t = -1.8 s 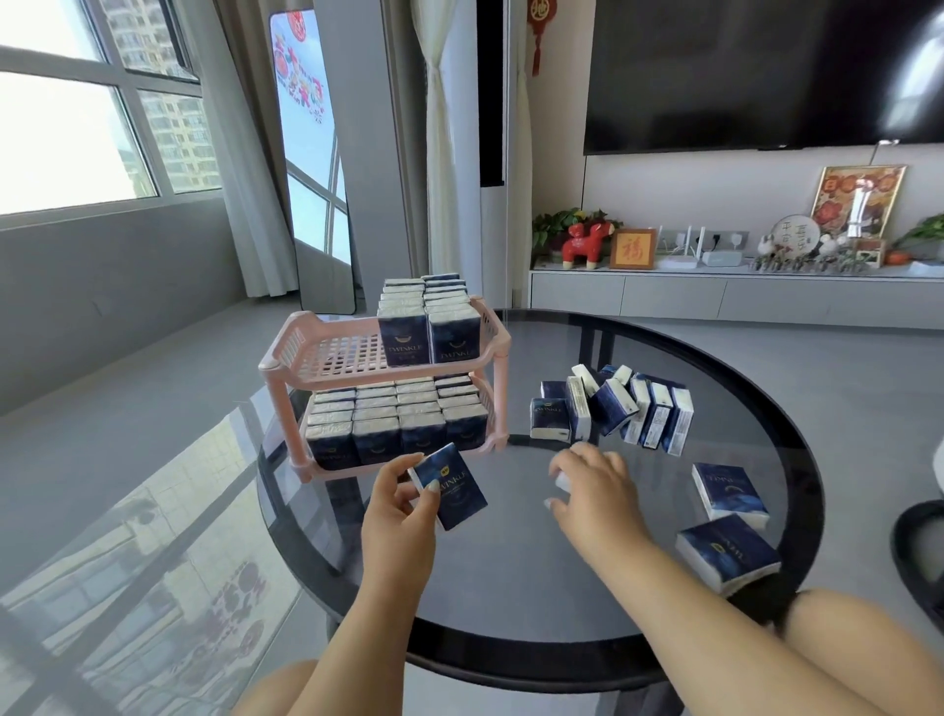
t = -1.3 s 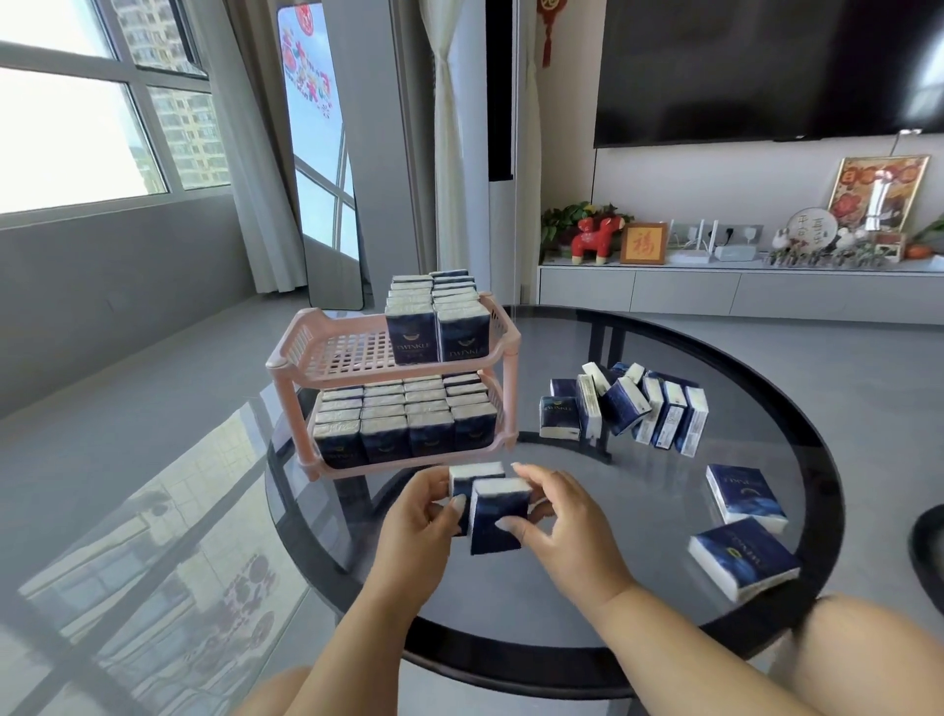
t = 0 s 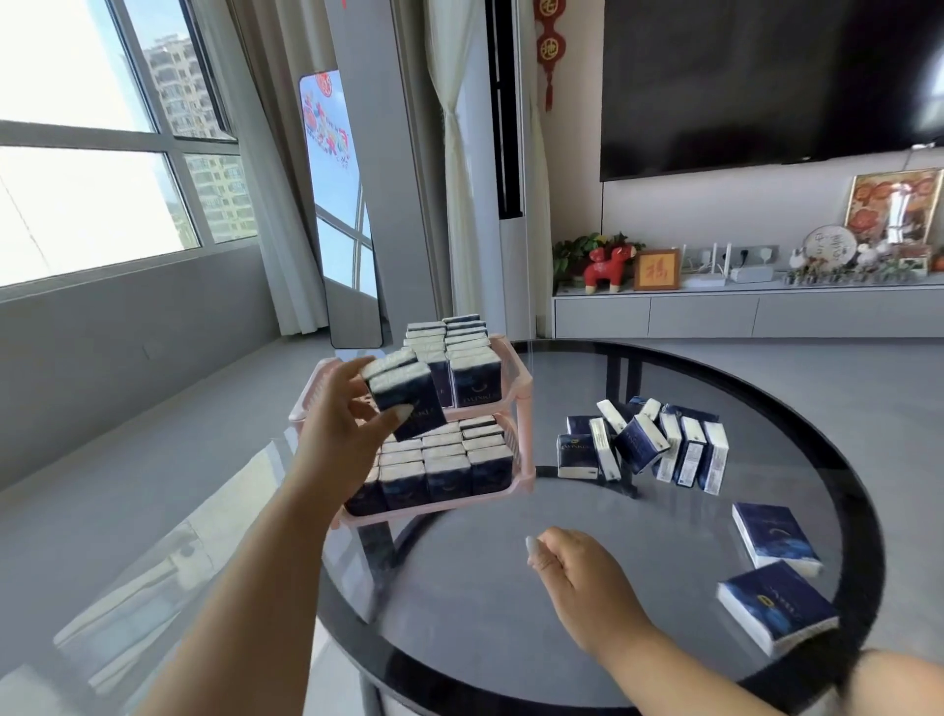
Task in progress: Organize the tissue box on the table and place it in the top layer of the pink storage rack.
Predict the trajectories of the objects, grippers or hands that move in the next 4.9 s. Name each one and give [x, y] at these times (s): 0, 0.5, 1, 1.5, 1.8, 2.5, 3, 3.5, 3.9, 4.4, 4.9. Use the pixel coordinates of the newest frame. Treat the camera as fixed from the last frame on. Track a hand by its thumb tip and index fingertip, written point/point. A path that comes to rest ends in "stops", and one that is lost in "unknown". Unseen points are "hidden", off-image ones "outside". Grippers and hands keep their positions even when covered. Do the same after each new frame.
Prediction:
navy tissue pack: [391, 369] [411, 349] [421, 356] stops
navy tissue pack: [409, 402] [420, 380] [427, 384] stops
navy tissue pack: [774, 537] [774, 537] [774, 537] [774, 537] [774, 537] [774, 537] [731, 524] [521, 552] [526, 561] [502, 556] [491, 516]
navy tissue pack: [776, 605] [776, 605] [776, 605] [776, 605] [776, 605] [776, 605] [722, 611] [595, 642] [596, 612] [595, 550] [572, 553]
left hand: [404, 410]/[377, 363] [417, 386]/[401, 338] [426, 391]/[414, 346] [408, 357]/[415, 347] [408, 356]/[407, 337] [482, 468]/[479, 463] [534, 552]/[531, 544] [522, 547]/[487, 508] [533, 552]/[493, 502] [482, 535]/[486, 540] [477, 527]/[464, 510]
right hand: [533, 542]/[551, 572] [535, 542]/[543, 568] [529, 541]/[544, 572] [529, 541]/[542, 572] [524, 542]/[542, 574] [579, 521]/[593, 533] [702, 537]/[733, 513] [549, 577]/[559, 532] [574, 667]/[585, 579] [589, 547]/[600, 522] [577, 549]/[603, 547]

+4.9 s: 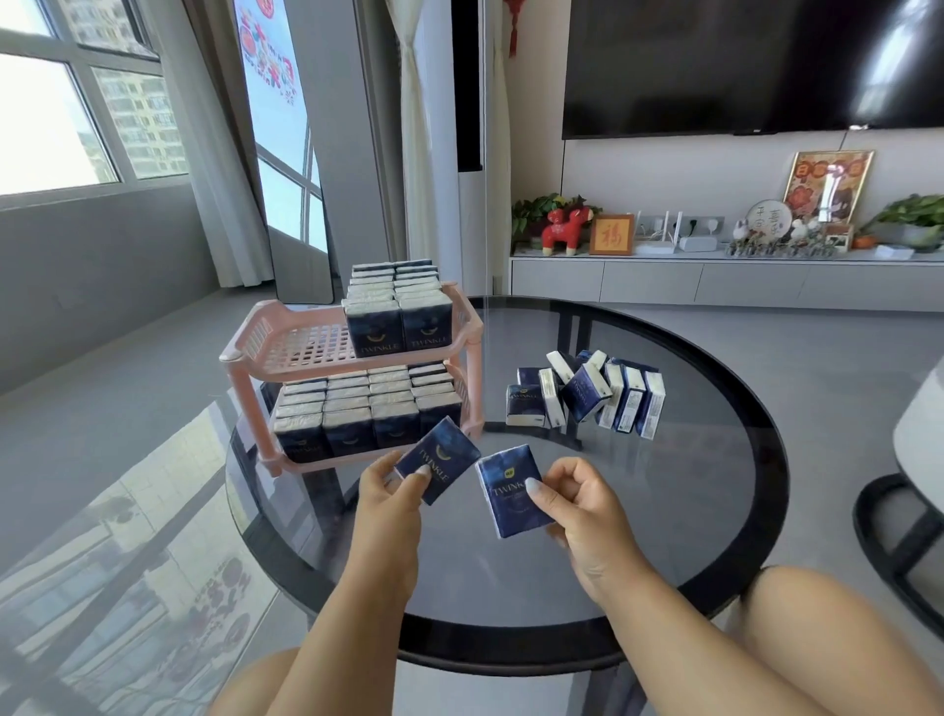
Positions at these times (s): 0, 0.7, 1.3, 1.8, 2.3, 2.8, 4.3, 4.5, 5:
navy tissue pack: [438, 459] [470, 470] [468, 469] [432, 486] [427, 482] [444, 464] [436, 462] [413, 446] [254, 251]
navy tissue pack: [515, 490] [491, 505] [484, 504] [467, 489] [463, 486] [464, 492] [445, 481] [420, 465] [263, 267]
navy tissue pack: [586, 391] [586, 391] [581, 385] [558, 405] [533, 467] [503, 491] [461, 511] [437, 499] [281, 309]
left hand: [423, 470]/[410, 454] [499, 509]/[476, 469] [489, 507]/[469, 468] [455, 474]/[449, 473] [456, 472]/[440, 470] [458, 475]/[449, 472] [469, 528]/[440, 473] [447, 515]/[414, 455] [280, 334]/[257, 268]
right hand: [519, 487]/[545, 485] [515, 480]/[498, 462] [586, 383]/[605, 367] [581, 386]/[578, 398] [557, 469]/[562, 425] [507, 493]/[538, 494] [486, 492]/[452, 492] [472, 473]/[458, 478] [447, 468]/[453, 480]

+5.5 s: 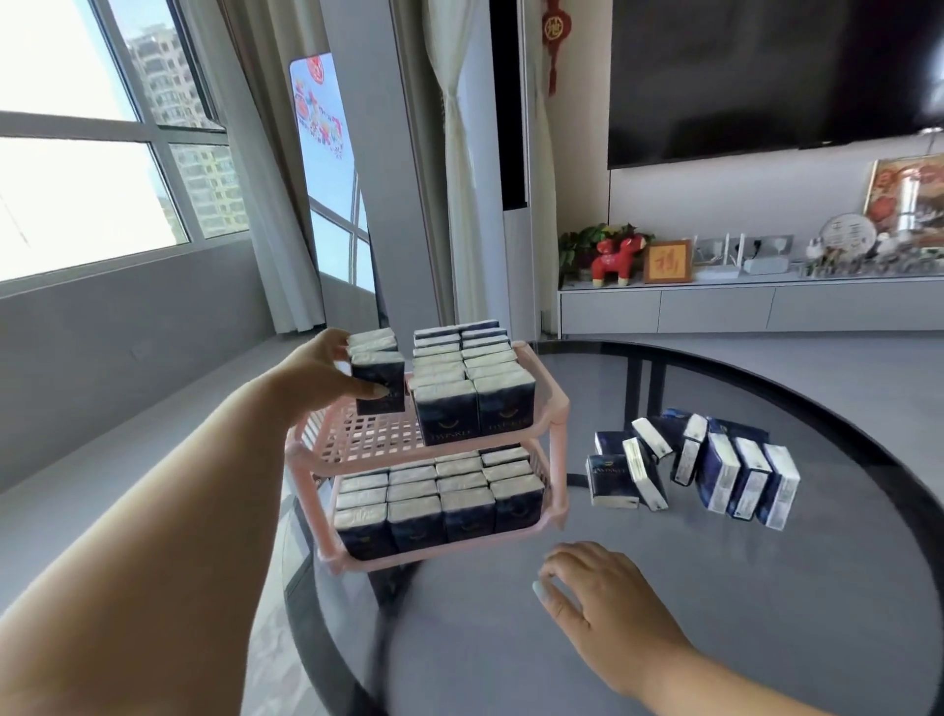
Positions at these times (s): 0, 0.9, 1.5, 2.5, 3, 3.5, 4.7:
navy tissue pack: [370, 340] [392, 346] stops
navy tissue pack: [373, 350] [391, 356] stops
navy tissue pack: [379, 382] [393, 387] [393, 387] [407, 412] stops
navy tissue pack: [645, 472] [645, 472] [645, 472] [645, 472] [646, 470] [629, 550] [547, 585]
navy tissue pack: [611, 481] [611, 481] [611, 481] [611, 481] [611, 481] [611, 481] [598, 510]
left hand: [377, 398]/[363, 349] [399, 414]/[398, 339] [397, 396]/[383, 320] [531, 492]/[525, 490] [568, 597]/[559, 591] [584, 609]/[548, 564] [543, 588]/[517, 541]
right hand: [550, 583]/[532, 572] [544, 584]/[528, 562] [545, 584]/[529, 563] [586, 543]/[604, 575] [623, 506]/[627, 473] [640, 528]/[649, 517] [608, 492]/[615, 492]

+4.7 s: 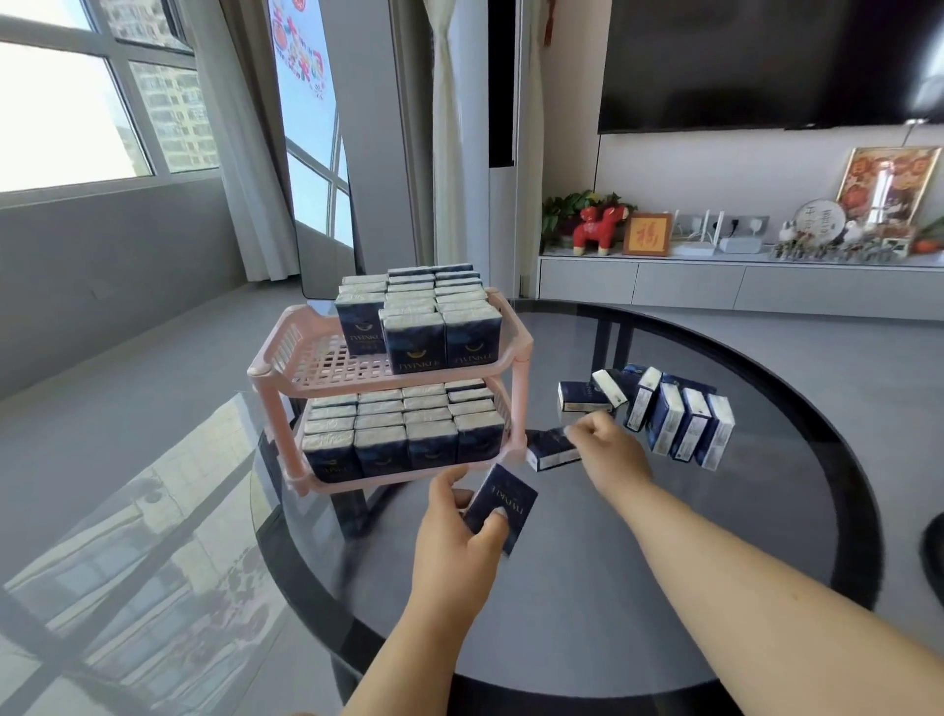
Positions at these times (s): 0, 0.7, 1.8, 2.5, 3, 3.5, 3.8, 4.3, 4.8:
navy tissue pack: [500, 506] [486, 501] [487, 480] [327, 285] [357, 305] stops
navy tissue pack: [553, 447] [567, 482] [509, 513] [337, 327] [360, 341] stops
left hand: [496, 509]/[476, 467] [483, 483]/[449, 469] [510, 521]/[485, 481] [334, 349]/[317, 300] [366, 352]/[329, 305] [375, 353]/[328, 315] [364, 321]/[307, 288] [510, 423]/[496, 423] [528, 492]/[533, 510]
right hand: [564, 432]/[570, 433] [572, 464]/[588, 496] [548, 494]/[531, 528] [538, 496]/[540, 524] [538, 500]/[547, 527] [530, 503]/[556, 531] [531, 504]/[557, 533] [560, 475]/[554, 522] [607, 431]/[599, 460]

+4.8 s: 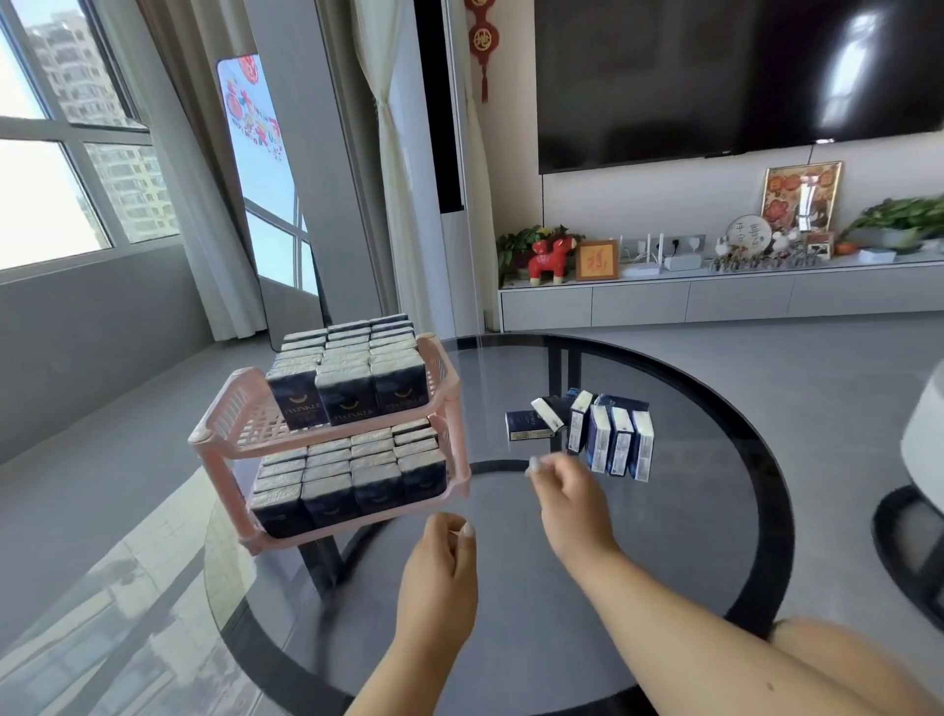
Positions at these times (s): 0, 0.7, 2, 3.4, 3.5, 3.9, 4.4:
pair of navy tissue packs: [631, 443] [571, 463] [469, 536] [283, 395] [285, 394] [293, 399] [291, 400]
left hand: [466, 523]/[471, 540] [464, 518]/[469, 537] [481, 551]/[453, 516] [285, 415]/[263, 365] [288, 413]/[266, 365] [299, 419]/[269, 379] [297, 402]/[285, 372]
right hand: [535, 456]/[532, 484] [559, 472]/[558, 439] [475, 574]/[471, 498] [481, 556]/[489, 557] [481, 560]/[491, 560] stops

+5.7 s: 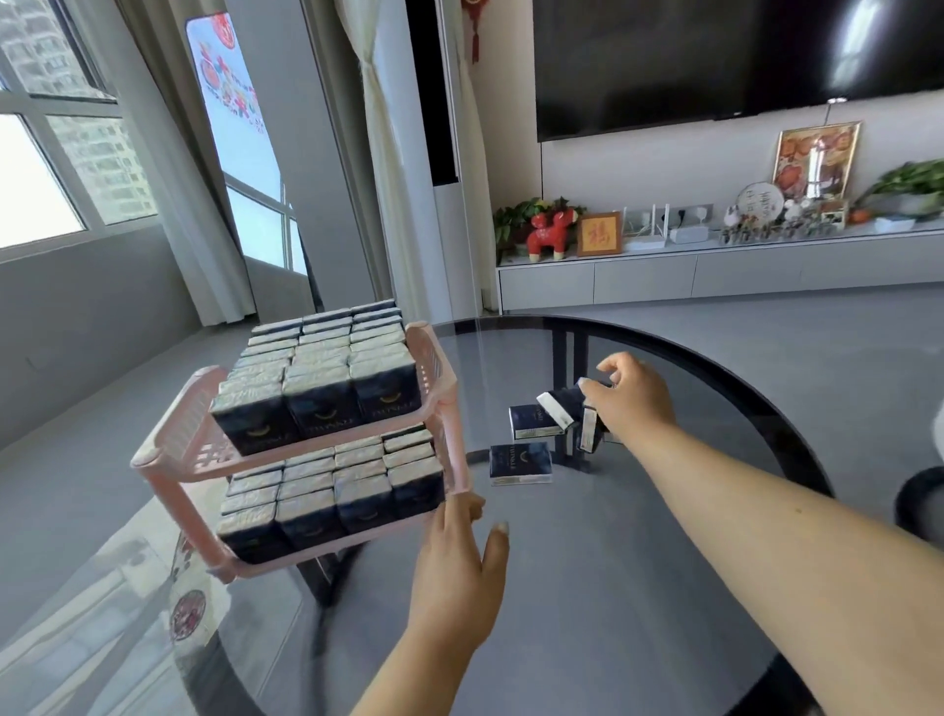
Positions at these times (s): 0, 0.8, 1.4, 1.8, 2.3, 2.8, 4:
navy tissue pack: [521, 462] [521, 462] [504, 482] [506, 507] [514, 593] [508, 611] [389, 596]
navy tissue pack: [533, 421] [523, 459] [528, 465] [528, 465] [528, 465] [528, 465] [499, 521]
navy tissue pack: [558, 409] [551, 496] [578, 531] [578, 531] [578, 531] [584, 597] [431, 597]
navy tissue pack: [574, 397] [574, 397] [566, 402] [548, 439] [502, 477] stops
navy tissue pack: hidden [635, 402] [602, 433] [583, 452] [574, 497] [602, 507] [602, 507]
left hand: [497, 516]/[483, 497] [504, 518]/[494, 499] [526, 527]/[517, 498] [519, 532]/[521, 527] [515, 614]/[514, 612] [516, 604]/[474, 550] [425, 622]/[398, 578]
right hand: [586, 377]/[601, 371] [527, 507]/[520, 486] [564, 400]/[574, 388] [557, 454]/[551, 435] [553, 506]/[538, 485] [559, 629]/[570, 549] [506, 539]/[521, 488]

